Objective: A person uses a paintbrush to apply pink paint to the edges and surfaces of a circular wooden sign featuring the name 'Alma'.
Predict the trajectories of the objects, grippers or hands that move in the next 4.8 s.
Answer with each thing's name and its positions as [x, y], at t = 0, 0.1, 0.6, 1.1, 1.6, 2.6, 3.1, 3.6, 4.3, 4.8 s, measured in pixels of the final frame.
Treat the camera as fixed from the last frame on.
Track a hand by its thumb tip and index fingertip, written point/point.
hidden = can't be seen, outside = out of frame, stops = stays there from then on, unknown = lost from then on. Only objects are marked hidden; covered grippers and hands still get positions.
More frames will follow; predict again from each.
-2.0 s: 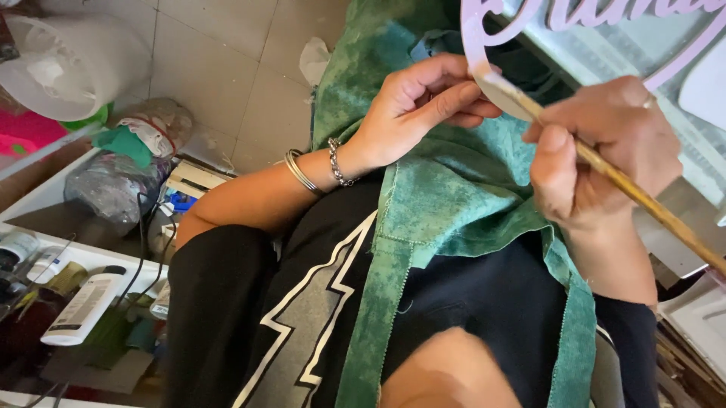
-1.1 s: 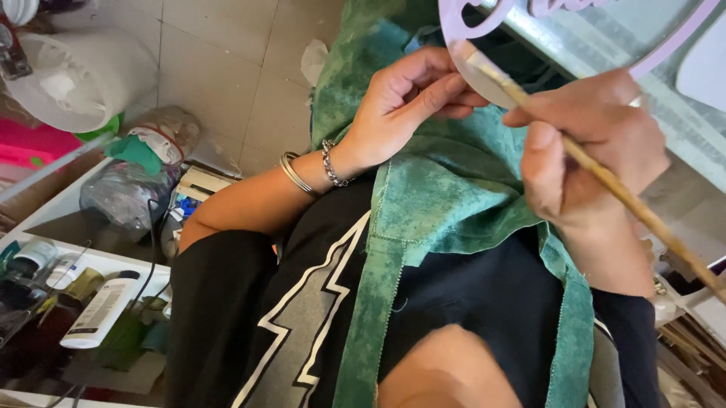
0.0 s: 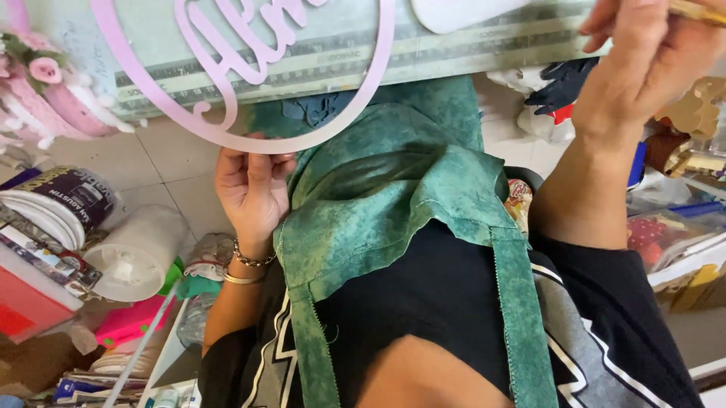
pink circular 'Alma' wooden sign: [250, 28] [249, 28] [269, 77] [258, 89] [256, 90] [253, 86] [271, 95] [268, 100] [232, 67] [271, 50]
wooden-handled paintbrush: [694, 11] [697, 10] [452, 122] [352, 164] [322, 165] [271, 168] [395, 170] [427, 197] [428, 287] [468, 296]
left hand: [258, 157]/[262, 140] [258, 155]/[262, 139] [253, 158]/[251, 134] [240, 165]/[247, 141] [241, 166]/[251, 143] [240, 166]/[253, 141] [247, 167]/[253, 141] [247, 168]/[252, 141] [281, 173]/[294, 141] [334, 169]/[354, 141]
right hand: outside/[599, 20] outside/[612, 23] [449, 123]/[441, 132] [321, 165]/[351, 173] [280, 178]/[317, 173] [221, 176]/[244, 154] [345, 168]/[377, 174] [385, 202]/[409, 189] [398, 258]/[383, 241] [437, 257]/[430, 248]

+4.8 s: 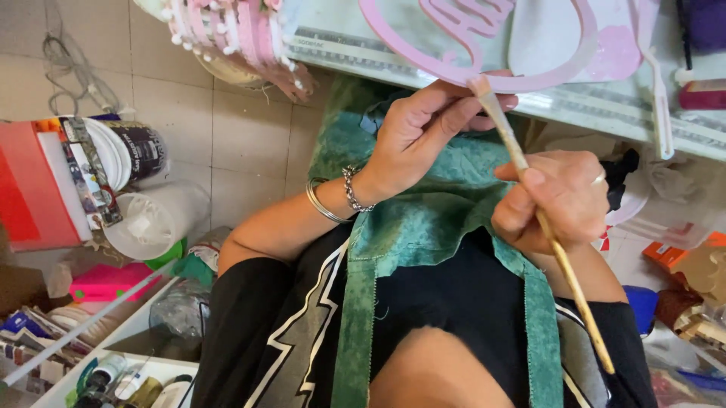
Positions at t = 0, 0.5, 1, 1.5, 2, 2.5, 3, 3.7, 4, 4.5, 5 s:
pink circular 'Alma' wooden sign: [476, 14] [485, 18] [491, 17] [499, 14] [503, 15] [507, 13] [507, 11] [459, 15] [456, 17] [452, 18] [445, 13]
wooden-handled paintbrush: [544, 221] [563, 233] [563, 239] [586, 240] [616, 245] [631, 235] [624, 232] [551, 231] [580, 224] [574, 227] [589, 213]
left hand: [471, 108]/[492, 93] [484, 112]/[506, 95] [494, 115]/[513, 92] [497, 110]/[522, 92] [502, 109]/[527, 76] [493, 106]/[515, 84] [489, 110]/[508, 82] [426, 110]/[432, 95] [424, 111]/[429, 95] [409, 111]/[418, 91] [392, 107]/[403, 88]
right hand: [525, 191]/[529, 171] [554, 194]/[550, 183] [553, 198]/[552, 179] [569, 195]/[548, 206] [598, 195]/[605, 188] [623, 182]/[582, 195] [601, 184]/[592, 180] [521, 192]/[535, 190] [555, 186]/[563, 173] [548, 187]/[541, 195] [557, 179]/[560, 164]

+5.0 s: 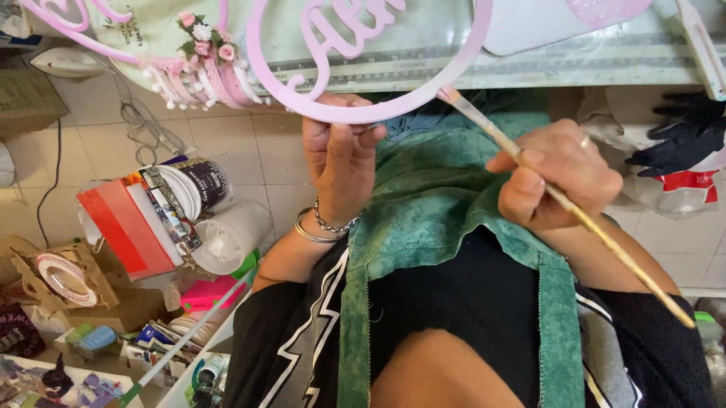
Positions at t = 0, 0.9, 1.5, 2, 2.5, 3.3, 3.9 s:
pink circular 'Alma' wooden sign: [365, 20] [356, 15] [349, 22] [355, 8] [357, 5] [360, 16] [361, 15]
wooden-handled paintbrush: [565, 204] outside [688, 61] [532, 144] [528, 146] [515, 151] [502, 167]
left hand: [338, 127]/[347, 105] [312, 127]/[314, 100] [316, 122]/[320, 101] [304, 126]/[310, 102] [300, 126]/[309, 103] [325, 125]/[330, 104] [322, 129]/[325, 105]
right hand: [525, 168]/[522, 153] [696, 40]/[690, 45] [672, 51]/[675, 48] [508, 118]/[515, 111] [491, 117]/[505, 119] [497, 133]/[512, 128] [466, 145]/[482, 146]

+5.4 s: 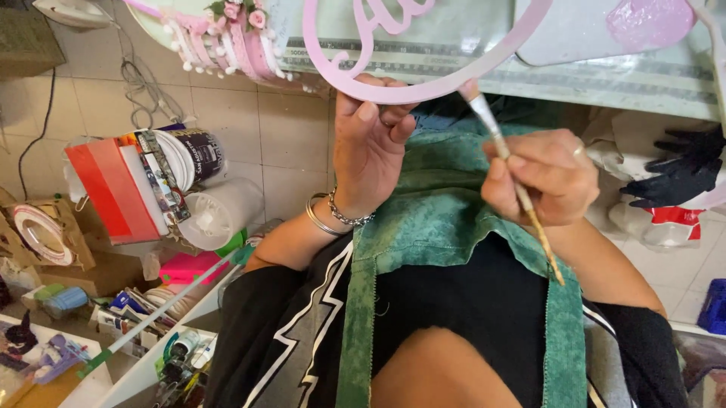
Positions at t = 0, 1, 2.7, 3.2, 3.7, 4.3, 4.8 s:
pink circular 'Alma' wooden sign: [417, 9] [418, 83] [382, 4] outside [386, 5] [392, 17] [397, 60]
wooden-handled paintbrush: [515, 181] [512, 154] hidden hidden hidden outside [687, 124]
left hand: [372, 110]/[381, 91] [383, 131]/[392, 115] [382, 145]/[381, 130] [385, 143]/[387, 126] [390, 150]/[394, 132] [393, 157]/[398, 138] [387, 153]/[375, 126]
right hand: [496, 161]/[507, 162] [469, 140]/[462, 157] unknown

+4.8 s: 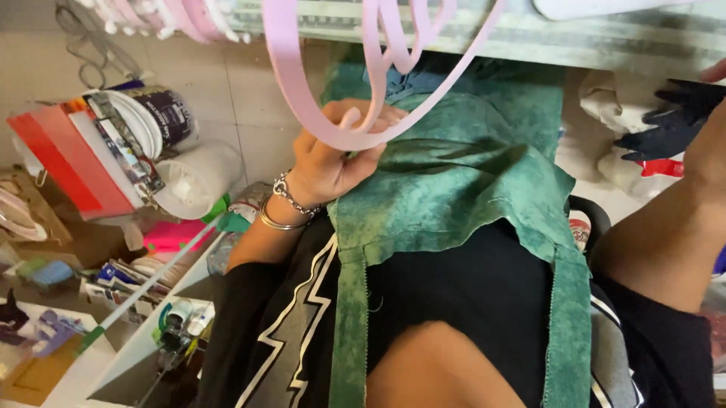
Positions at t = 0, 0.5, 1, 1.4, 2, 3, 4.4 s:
pink circular 'Alma' wooden sign: [386, 23] [365, 26] [368, 23] [365, 18] [361, 5] [372, 23] [382, 22]
wooden-handled paintbrush: outside [603, 153] [598, 123] [604, 160] [650, 93] [625, 109] [599, 114]
left hand: [376, 141]/[360, 116] [364, 131]/[368, 113] [365, 131]/[369, 115] [368, 131]/[369, 115] [353, 123]/[352, 102] [376, 139]/[373, 123] [370, 135]/[368, 114]
right hand: outside/[705, 79] [553, 103]/[546, 89] [530, 98]/[506, 138] [527, 109]/[529, 147] [595, 31]/[580, 23] [577, 89]/[548, 98] [551, 102]/[537, 99]

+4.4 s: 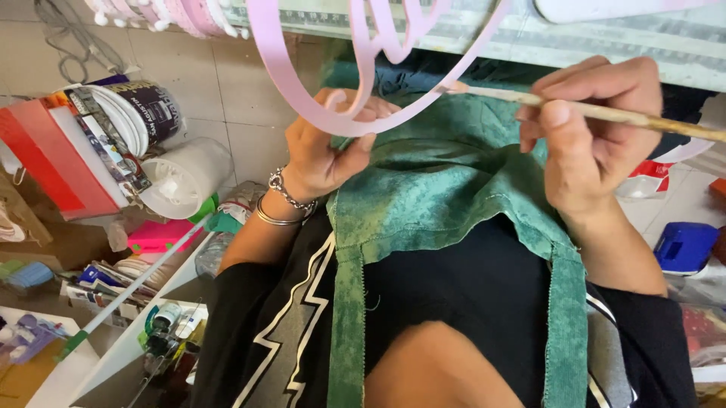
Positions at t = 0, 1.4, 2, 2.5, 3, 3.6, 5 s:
pink circular 'Alma' wooden sign: [386, 17] outside outside outside outside outside outside
wooden-handled paintbrush: [601, 113] [672, 28] [690, 2] outside outside outside [696, 9]
left hand: [371, 133]/[371, 110] [316, 85]/[320, 61] [340, 92]/[333, 68] [319, 91]/[323, 79] [330, 112]/[340, 99] [340, 119]/[346, 101] [325, 127]/[335, 116]
right hand: [555, 100]/[539, 98] outside outside outside outside outside outside

